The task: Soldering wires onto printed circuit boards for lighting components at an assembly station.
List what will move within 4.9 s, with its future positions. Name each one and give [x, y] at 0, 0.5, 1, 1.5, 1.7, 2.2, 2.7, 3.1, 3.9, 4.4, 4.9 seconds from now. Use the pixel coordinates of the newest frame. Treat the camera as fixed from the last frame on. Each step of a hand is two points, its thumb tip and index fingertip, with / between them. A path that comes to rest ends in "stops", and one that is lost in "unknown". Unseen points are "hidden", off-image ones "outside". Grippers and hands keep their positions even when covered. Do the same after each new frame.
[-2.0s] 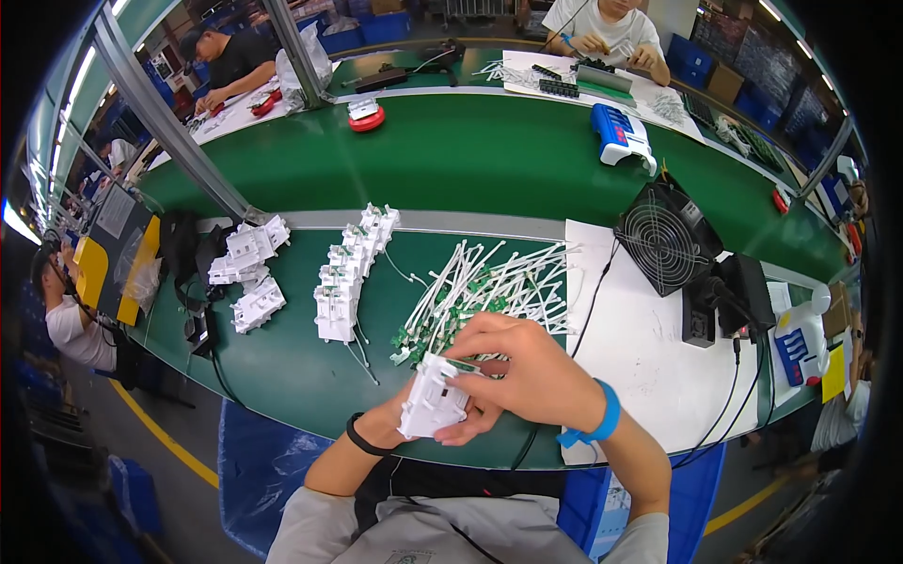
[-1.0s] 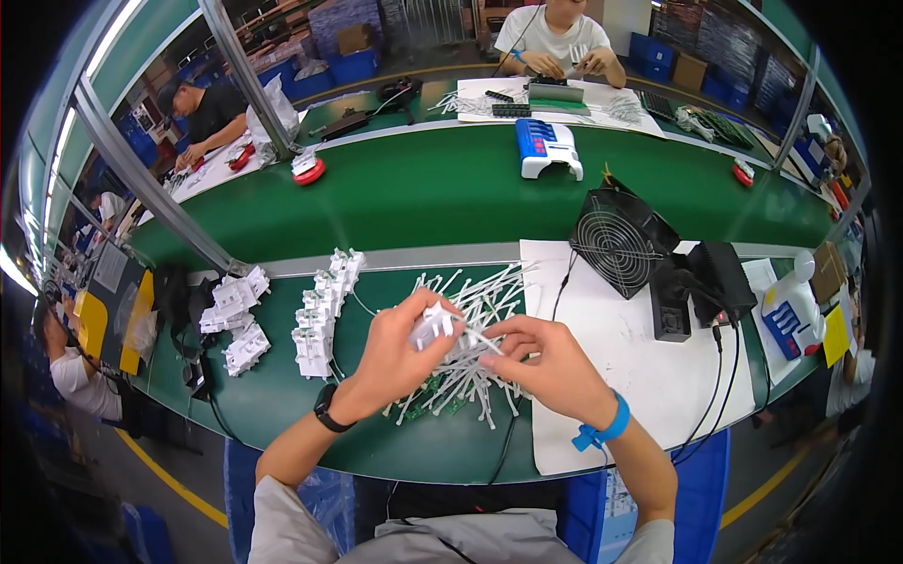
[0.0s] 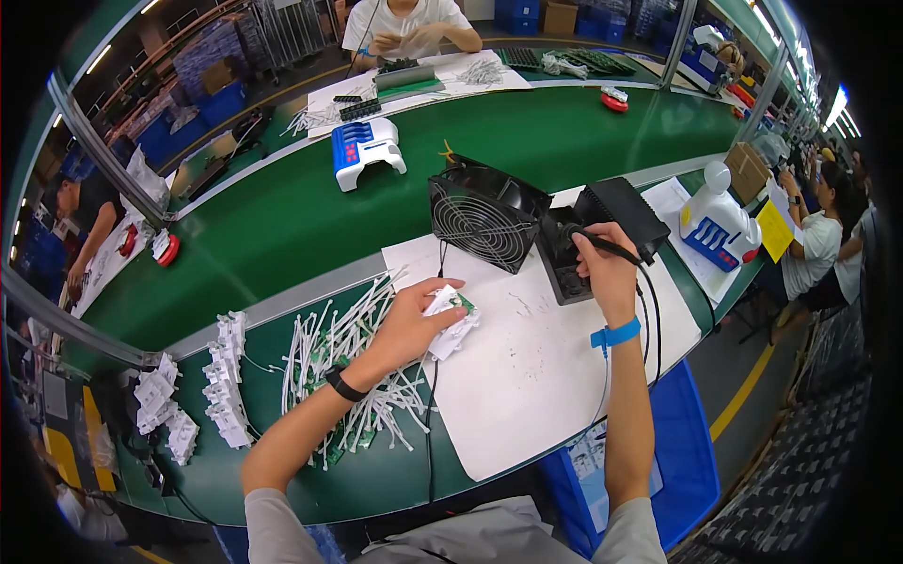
white plastic housing: [451, 320] [464, 311] [473, 301] stops
green circuit board with white wire: [464, 303] [480, 303] [482, 295] stops
black soldering iron: [601, 243] [611, 251] [609, 246] [636, 290] [584, 290] [560, 286] [564, 283] [562, 284] [567, 292] [566, 291] [574, 289]
left hand: [462, 313]/[460, 286] [477, 308]/[465, 283] [477, 300]/[474, 273] [468, 322]/[467, 280] [458, 322]/[470, 289] [459, 323]/[476, 292] [458, 322]/[475, 290] [457, 323]/[476, 290] [452, 325]/[474, 292] [451, 325]/[473, 292] [442, 327]/[474, 291]
right hand: [575, 234]/[584, 234] [585, 233]/[591, 241] [582, 228]/[587, 235] [630, 271]/[629, 276] [568, 279]/[574, 281] [543, 280]/[548, 285] [549, 272]/[553, 281] [548, 275]/[552, 282] [542, 286]/[551, 295] [543, 284]/[549, 294] [550, 282]/[557, 291]

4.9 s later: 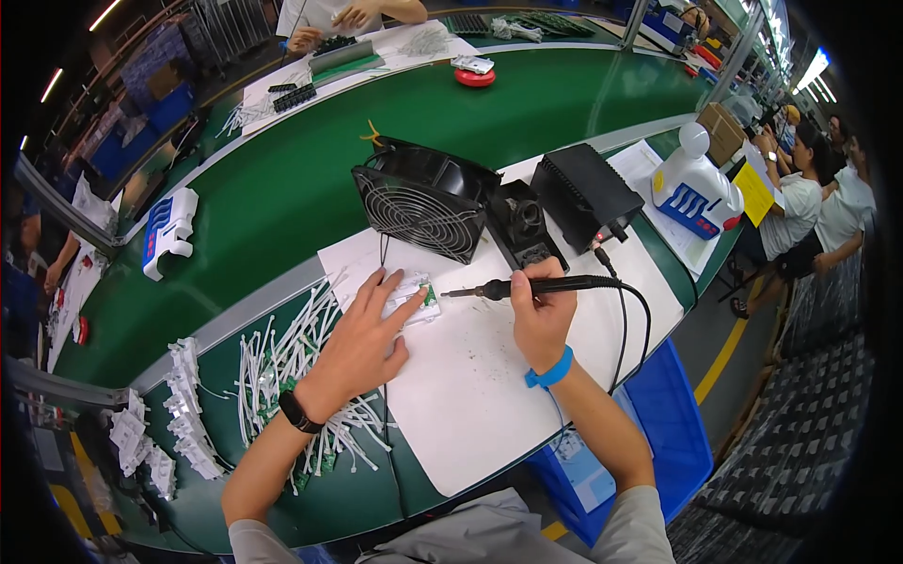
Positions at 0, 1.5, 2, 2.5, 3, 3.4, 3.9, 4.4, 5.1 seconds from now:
white plastic housing: [416, 299] [429, 309] [430, 312] [430, 311] [430, 311] [431, 310] [432, 309] [428, 306] [206, 479]
green circuit board with white wire: [427, 293] [438, 289] [436, 289] [437, 288] [437, 290] [436, 289] [437, 288] [436, 287] [198, 461]
black soldering iron: [536, 285] [484, 321] [506, 316] [502, 316] [507, 315] [575, 306] [561, 223] [535, 229] [533, 247]
left hand: [393, 333]/[423, 290] [442, 347]/[423, 318] [443, 348]/[422, 318] [442, 347]/[422, 317] [441, 346]/[423, 318] [442, 346]/[423, 318] [445, 346]/[424, 315] [440, 339]/[422, 313] [230, 486]/[213, 486]
right hand: [509, 273]/[517, 283] [482, 302]/[504, 311] [504, 292]/[523, 305] [504, 294]/[525, 307] [508, 290]/[527, 304] [585, 267]/[590, 292] [538, 201]/[552, 216] [546, 235]/[556, 224] [540, 260]/[528, 257]

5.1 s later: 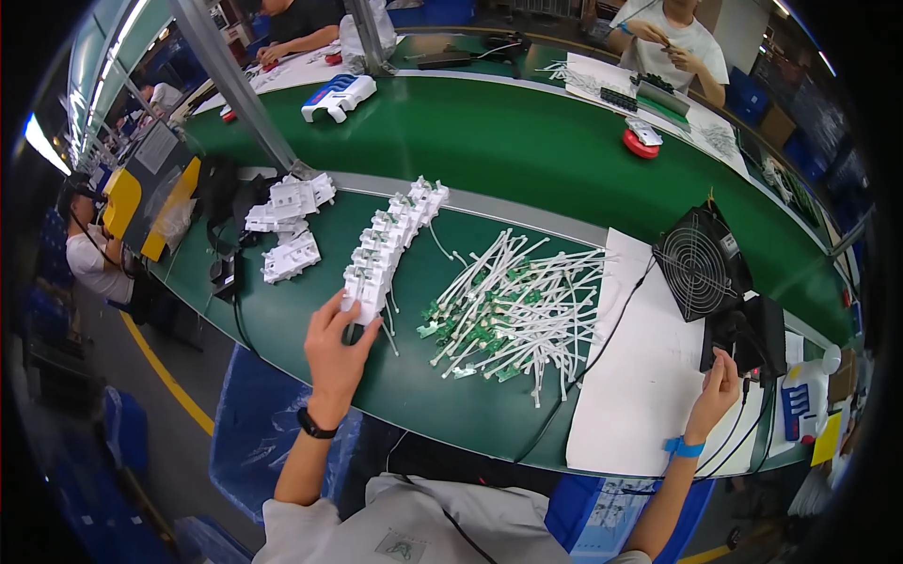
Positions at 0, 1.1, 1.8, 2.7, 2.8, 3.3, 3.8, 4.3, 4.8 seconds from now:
white plastic housing: [301, 251] [304, 253] [298, 253] [451, 298] [465, 298] [490, 300] [497, 302] [499, 317] [538, 272]
green circuit board with white wire: hidden [439, 315] [498, 273] [491, 295] [492, 299] [519, 293] [521, 293] [534, 315] [570, 274]
left hand: [371, 323]/[355, 309] [309, 275]/[295, 250] [306, 262]/[286, 240] [470, 320]/[434, 257] [486, 323]/[452, 259] [501, 316]/[481, 263] [500, 322]/[490, 272] [524, 339]/[517, 294] [557, 280]/[553, 256]
right hand: [721, 356]/[715, 348] [446, 316]/[441, 307] [510, 274]/[524, 263] [497, 312]/[503, 285] [499, 317]/[509, 295] [510, 307]/[532, 304] [525, 309]/[535, 295] [544, 321]/[548, 301] [586, 325]/[595, 303]

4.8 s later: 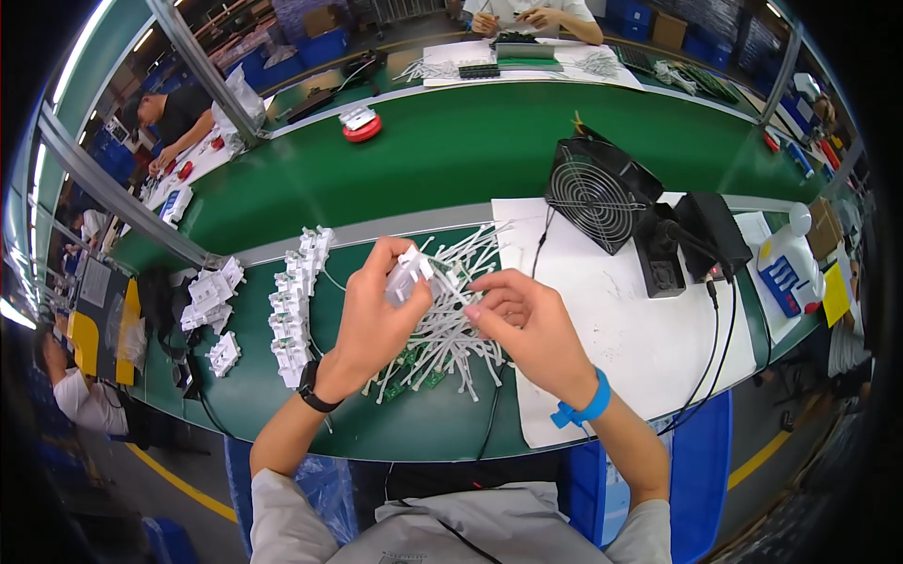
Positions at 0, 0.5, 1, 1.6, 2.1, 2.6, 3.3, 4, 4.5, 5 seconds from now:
black soldering iron: [697, 245] [697, 245] [698, 247] [694, 250] [726, 294] [661, 303] [650, 297] stops
white plastic housing: [408, 276] [527, 262] [554, 286] [559, 288] [567, 276] [565, 287] stops
green circuit board with white wire: [435, 266] [545, 248] [571, 276] [576, 282] [578, 274] [575, 278] stops
left hand: [424, 277]/[413, 257] [535, 258]/[526, 234] [564, 281]/[568, 265] [571, 285]/[575, 270] [570, 282]/[570, 238] [543, 295]/[560, 270] [546, 310]/[568, 276] [542, 310]/[567, 278] unknown
right hand: [469, 309]/[476, 283] [545, 313]/[547, 290] [676, 230]/[683, 230] [677, 229]/[679, 237] [718, 267]/[718, 277] [641, 285]/[651, 285] [631, 281]/[641, 287] stops

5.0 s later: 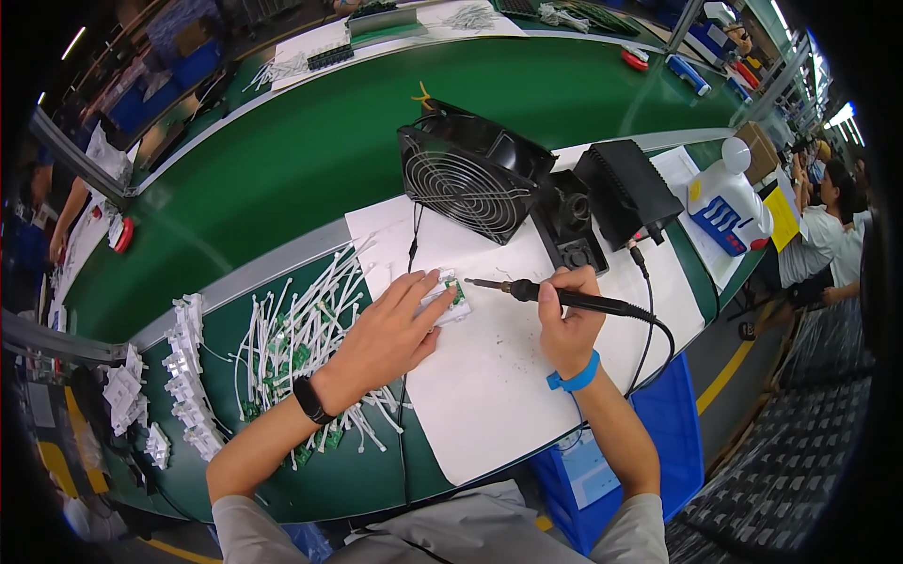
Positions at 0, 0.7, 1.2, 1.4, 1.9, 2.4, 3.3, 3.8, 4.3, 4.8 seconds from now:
black soldering iron: [562, 296] [579, 303] [578, 308] [578, 308] [592, 308] [586, 313] [538, 312] [533, 314] [570, 312] [561, 311]
white plastic housing: [447, 298] [443, 300] [444, 300] [444, 300] [445, 300] [463, 285] stops
green circuit board with white wire: [456, 290] [452, 294] [453, 294] [454, 295] [456, 291] [468, 268] stops
left hand: [431, 329]/[451, 290] [423, 331]/[450, 292] [423, 332]/[451, 293] [424, 331]/[450, 292] [425, 338]/[449, 295] [469, 324]/[463, 292] [464, 339]/[460, 302] stops
right hand: [531, 283]/[548, 288] [527, 299]/[541, 301] [518, 303]/[536, 302] [521, 302]/[538, 301] [541, 293]/[559, 295] [553, 300]/[575, 291] [521, 297]/[538, 298] [518, 298]/[536, 299] [557, 290]/[569, 298] [549, 289]/[562, 299]

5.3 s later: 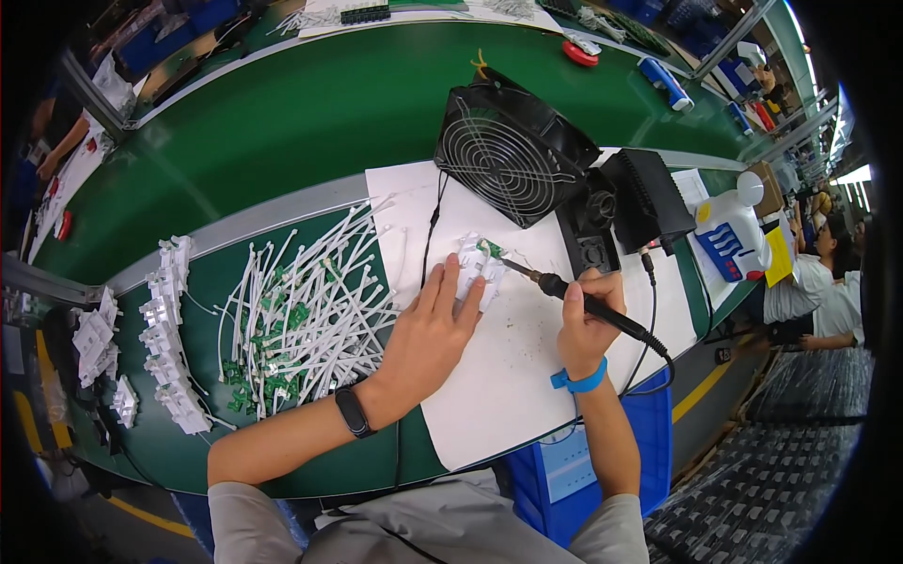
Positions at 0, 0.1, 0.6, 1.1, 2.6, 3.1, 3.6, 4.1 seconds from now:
white plastic housing: [190, 416] [190, 416] [190, 416] [190, 416] [190, 416] [180, 388] [178, 378] [188, 406]
green circuit board with white wire: hidden hidden hidden hidden [181, 410] [176, 380] [176, 375] [185, 398]
black soldering iron: [588, 302] [603, 307] [688, 263] [626, 217] [595, 276] stops
white plastic housing: [480, 268] [480, 268] [477, 267] [476, 267] [201, 436] [194, 408] [190, 400] [186, 419]
green circuit board with white wire: [491, 248] [492, 248] [486, 248] [485, 247] hidden [188, 406] [185, 401] [182, 416]
bunch of white housings with circuit boards: [171, 379] [171, 379] [171, 379] [171, 379] [171, 379] [165, 357] [167, 353] [188, 382]
right hand: [565, 280]/[579, 294] [584, 283]/[594, 296] [680, 235]/[682, 254] [600, 209]/[617, 203] [315, 362]/[329, 359] [187, 325]/[136, 328] [187, 329]/[151, 330] [205, 387]/[165, 352]

